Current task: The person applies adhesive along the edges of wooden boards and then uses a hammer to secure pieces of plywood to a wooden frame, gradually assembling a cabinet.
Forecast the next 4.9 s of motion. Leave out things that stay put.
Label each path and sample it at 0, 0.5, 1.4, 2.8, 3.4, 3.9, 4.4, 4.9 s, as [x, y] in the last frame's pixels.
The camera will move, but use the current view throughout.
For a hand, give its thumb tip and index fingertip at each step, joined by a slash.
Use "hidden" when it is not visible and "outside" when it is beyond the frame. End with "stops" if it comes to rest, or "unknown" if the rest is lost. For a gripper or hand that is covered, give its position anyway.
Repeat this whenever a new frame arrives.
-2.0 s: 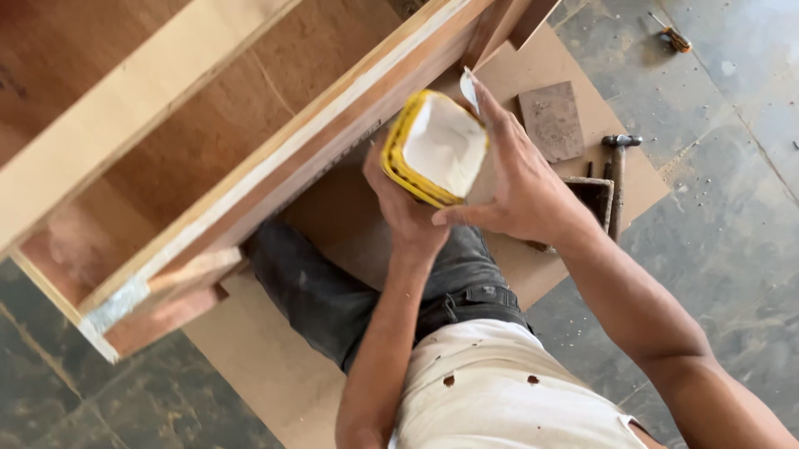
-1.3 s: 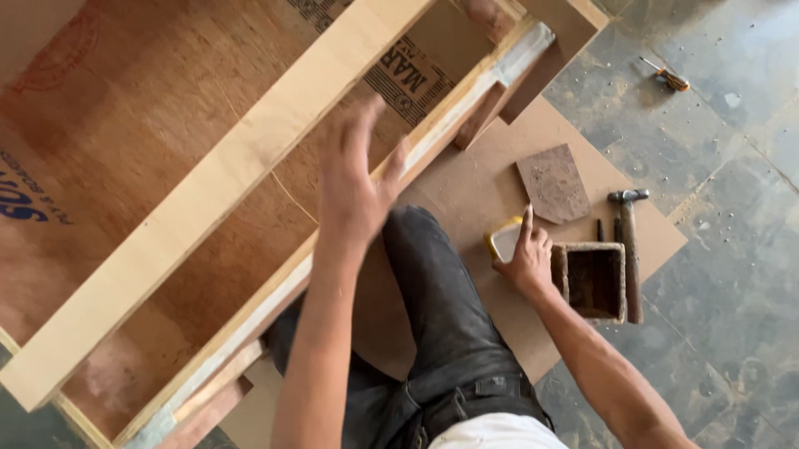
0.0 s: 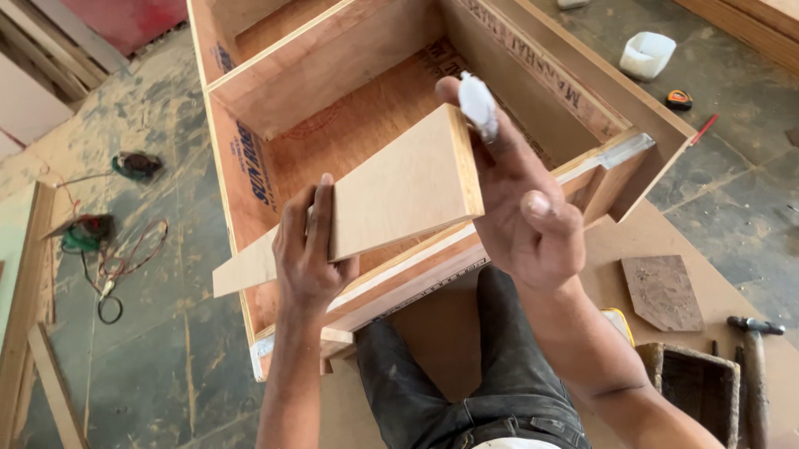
long pale plywood strip: [362, 206] [360, 197] [355, 194] [341, 190] [344, 187] [338, 187] [337, 186] [347, 171]
left hand: [348, 217]/[325, 177] [347, 212]/[320, 170] [350, 206]/[320, 162] [326, 208]/[298, 168] [327, 206]/[300, 164] [331, 202]/[299, 167] [332, 201]/[294, 168] [377, 195]/[336, 143]
right hand: [532, 201]/[470, 103] [501, 225]/[474, 118] [530, 250]/[505, 163] [510, 167]/[473, 104] [489, 172]/[465, 110] [494, 183]/[485, 88] [455, 183]/[457, 116] [512, 222]/[522, 151]

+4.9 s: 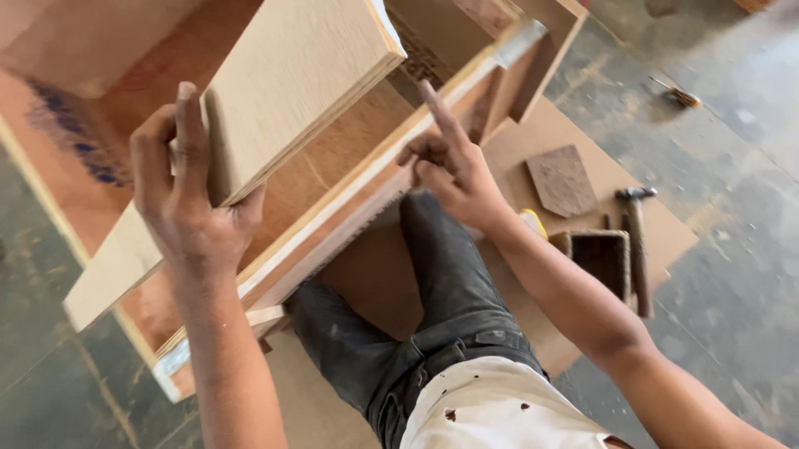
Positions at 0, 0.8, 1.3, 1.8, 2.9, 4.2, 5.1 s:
long pale plywood strip: [237, 137] [254, 166] hidden hidden [277, 147] [353, 206] [342, 203]
left hand: [270, 159]/[194, 97] [348, 150]/[330, 78] unknown
right hand: [432, 166]/[430, 85] [493, 170]/[485, 125] [527, 128]/[529, 79] [520, 156]/[500, 112] [434, 50]/[413, 59] [527, 72]/[557, 71] [529, 78]/[570, 69]

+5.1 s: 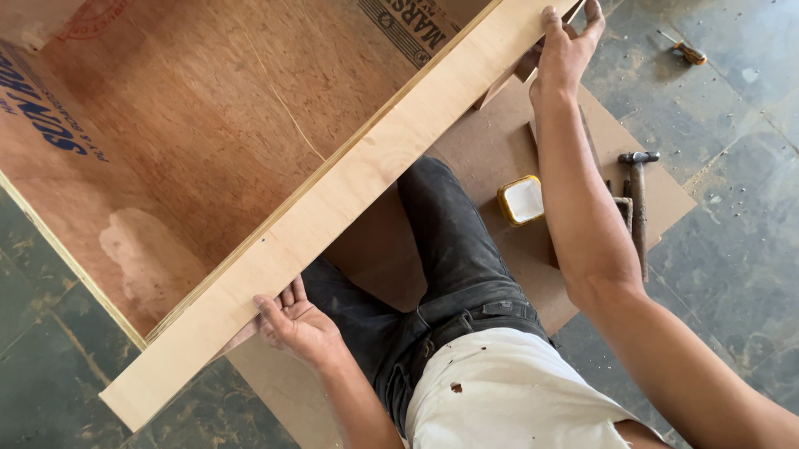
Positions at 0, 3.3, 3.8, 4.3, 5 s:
long pale plywood strip: [343, 185] [360, 164] [355, 197] [362, 196] [363, 195]
left hand: [254, 298]/[260, 275] [202, 308]/[189, 344] [188, 352]/[176, 381] [189, 361]/[177, 385] [188, 361]/[176, 391]

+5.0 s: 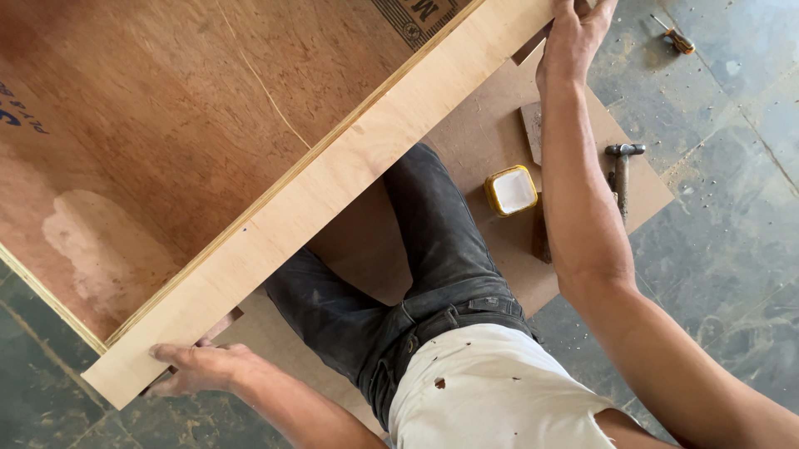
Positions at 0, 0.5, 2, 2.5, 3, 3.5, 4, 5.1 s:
long pale plywood strip: [343, 168] [337, 170] [341, 172] [341, 179] [308, 175] [280, 182] [250, 176] [250, 176]
small flat brown board: [532, 131] [532, 131] [532, 131] [532, 131] [532, 131] [547, 103] [506, 136] [426, 268]
left hand: [152, 349]/[140, 378] [144, 349]/[133, 374] [147, 344]/[139, 367] [152, 345]/[139, 358] [153, 354]/[141, 375] [150, 369]/[155, 342] [245, 284]/[246, 269] [419, 280]/[399, 250]

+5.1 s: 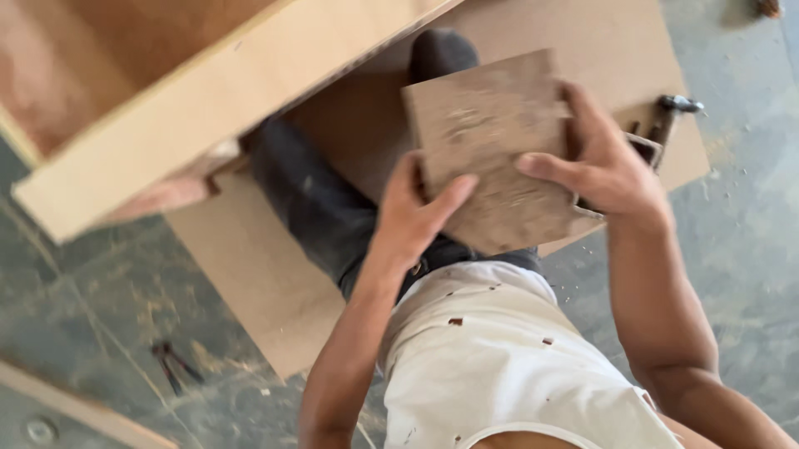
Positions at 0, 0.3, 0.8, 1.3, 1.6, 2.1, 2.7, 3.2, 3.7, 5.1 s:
yellow glue container: hidden [286, 250] [268, 288] [261, 289] [280, 291] hidden hidden hidden hidden hidden
small flat brown board: [497, 147] [249, 291] [240, 319] [239, 323] [274, 323] hidden hidden hidden hidden hidden
wooden-handled hammer: [665, 122] [665, 122] [665, 122] [665, 122] [665, 122] [665, 122] [625, 164] [634, 153] outside outside
small metal nail: hidden hidden hidden hidden hidden [618, 114] outside outside hidden outside
left hand: [463, 186]/[439, 158] [250, 326]/[236, 305] [247, 330]/[249, 316] [278, 274]/[288, 267] [272, 184]/[277, 173] [560, 114]/[577, 85] outside outside outside outside
right hand: [521, 161]/[538, 84] [378, 188]/[355, 129] [633, 92]/[628, 79] [553, 142]/[571, 134] [585, 158]/[595, 152] [653, 124]/[721, 60] [623, 153]/[651, 164] [630, 167]/[646, 176] outside outside

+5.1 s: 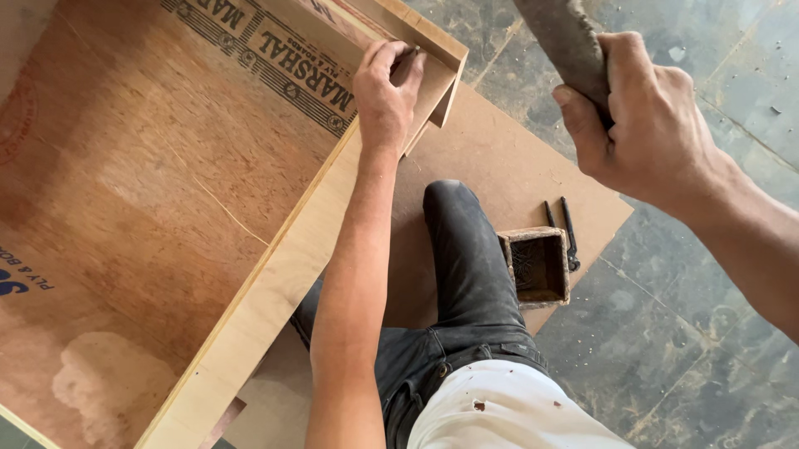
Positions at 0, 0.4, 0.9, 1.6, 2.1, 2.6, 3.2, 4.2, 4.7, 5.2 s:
long pale plywood strip: [285, 268] [285, 268] [285, 268] [285, 268] [277, 263] [275, 259] [272, 262] [269, 261] stops
wooden-handled hammer: [568, 50] [501, 72] [501, 68] [529, 65] [566, 108] [535, 110] [510, 89] [459, 78] [454, 80] [492, 75]
left hand: [421, 56]/[413, 51] [418, 53]/[412, 55] [418, 55]/[412, 53] [414, 61]/[411, 57] [424, 75]/[388, 47] [428, 107]/[373, 70] stops
right hand: [568, 103]/[593, 74] [531, 112]/[555, 102] [542, 106]/[567, 91] [537, 109]/[566, 87] [555, 126]/[584, 114] [533, 131]/[558, 118] [520, 114]/[551, 100] [484, 103]/[510, 84] [481, 101]/[504, 81] [508, 100]/[539, 86]

